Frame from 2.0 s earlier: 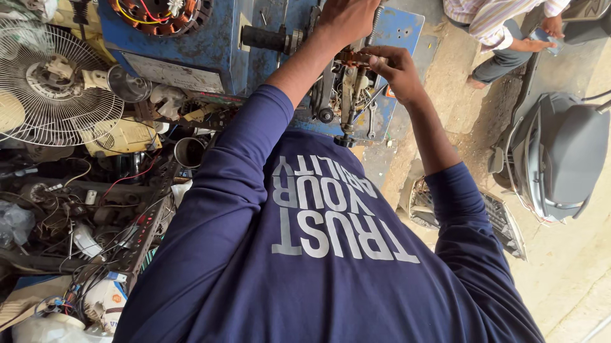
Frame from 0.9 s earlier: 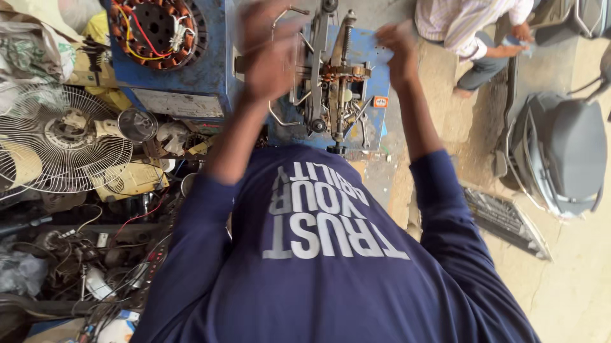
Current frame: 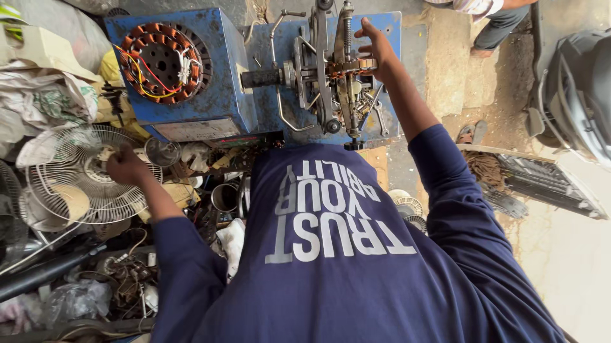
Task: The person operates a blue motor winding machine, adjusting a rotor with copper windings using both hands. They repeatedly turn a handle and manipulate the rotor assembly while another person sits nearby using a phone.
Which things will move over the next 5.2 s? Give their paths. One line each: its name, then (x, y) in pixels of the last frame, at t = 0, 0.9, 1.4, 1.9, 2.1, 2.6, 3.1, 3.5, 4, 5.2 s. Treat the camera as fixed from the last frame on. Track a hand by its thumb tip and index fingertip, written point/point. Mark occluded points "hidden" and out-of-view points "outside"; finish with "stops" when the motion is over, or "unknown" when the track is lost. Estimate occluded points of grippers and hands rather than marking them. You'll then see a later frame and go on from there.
copper-wound rotor on a shaft: (350, 68) (347, 66) (348, 68) (348, 67) (349, 66) (349, 66) (341, 67) (338, 59) (349, 60) (343, 68)
left hand: (118, 136)/(116, 141) (267, 137)/(264, 139) (273, 132)/(270, 131) (269, 134)/(266, 129) (269, 135)/(266, 128) (197, 136)/(210, 141) (116, 89)/(118, 72) (119, 87)/(119, 74) (123, 89)/(125, 79) (123, 92)/(124, 77)
right hand: (366, 20)/(355, 35) (340, 44)/(345, 28) (341, 46)/(345, 31) (342, 47)/(349, 30) (343, 47)/(349, 31) (345, 45)/(353, 29) (342, 46)/(344, 30) (338, 39)/(341, 25) (344, 38)/(346, 23) (339, 48)/(345, 32)

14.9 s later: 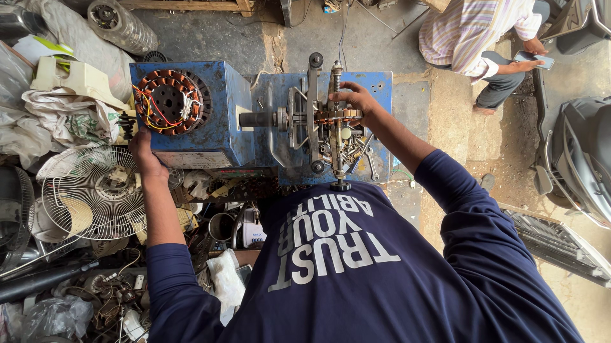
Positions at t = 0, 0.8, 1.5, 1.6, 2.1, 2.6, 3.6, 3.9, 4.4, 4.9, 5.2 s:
copper-wound rotor on a shaft: (339, 115) (339, 116) (338, 115) (338, 116) (337, 118) (340, 118) (349, 112) (353, 114) (366, 116) stops
left hand: (146, 131)/(141, 128) (145, 130)/(140, 129) (145, 130)/(149, 126) (145, 129)/(151, 126) (141, 133)/(144, 125) (145, 131)/(146, 125) (235, 147)/(221, 142) (344, 107)/(337, 86) (357, 84)/(364, 74) (360, 93)/(352, 96) (361, 92)/(352, 93)
right hand: (332, 98)/(339, 85) (333, 99)/(339, 86) (333, 98)/(338, 86) (332, 98)/(338, 86) (332, 100)/(338, 86) (335, 101)/(341, 89) (337, 128)/(356, 103) (341, 128)/(352, 115) (370, 127)/(386, 106) (380, 115)/(380, 104) (384, 103)/(371, 106)

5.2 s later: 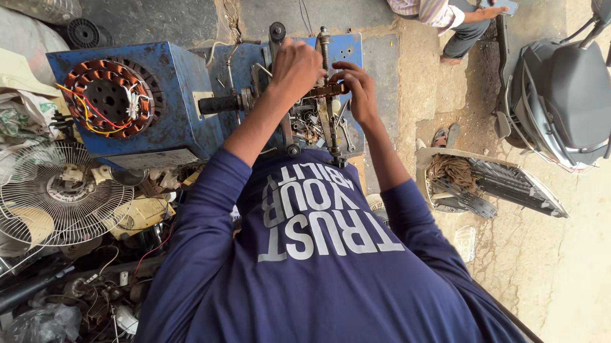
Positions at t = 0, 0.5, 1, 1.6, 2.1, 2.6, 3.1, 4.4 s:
copper-wound rotor on a shaft: (327, 91) (320, 93) (331, 91) (329, 94) (320, 95) (303, 103) (306, 100) (316, 95)
left hand: (323, 67)/(313, 68) (321, 125)/(322, 108) (307, 90)/(297, 96) (307, 56)/(302, 61) unknown
right hand: (348, 81)/(334, 83) (333, 79)/(330, 83) (319, 121)/(321, 103) (347, 87)/(345, 85) (327, 93)/(339, 87) (308, 102)/(298, 99) (322, 80)/(313, 79) (308, 74)/(314, 60)

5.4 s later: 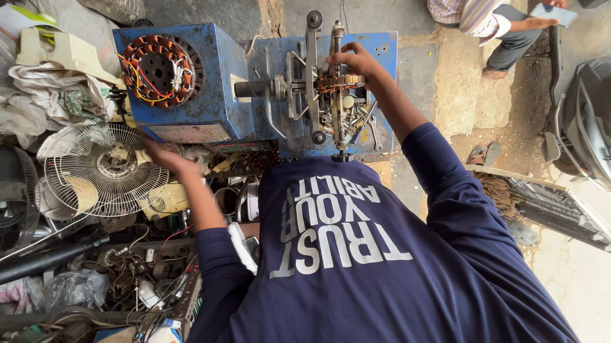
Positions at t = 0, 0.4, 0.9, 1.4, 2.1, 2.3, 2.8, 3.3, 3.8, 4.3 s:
left hand: (145, 140)/(150, 139) (138, 113)/(142, 103) (134, 105)/(136, 98) (132, 102)/(137, 96) (133, 105)/(140, 99) (131, 105)/(132, 101) (133, 104)/(132, 99) (135, 103)/(138, 98) (135, 104)/(139, 100) (135, 105)/(133, 102)

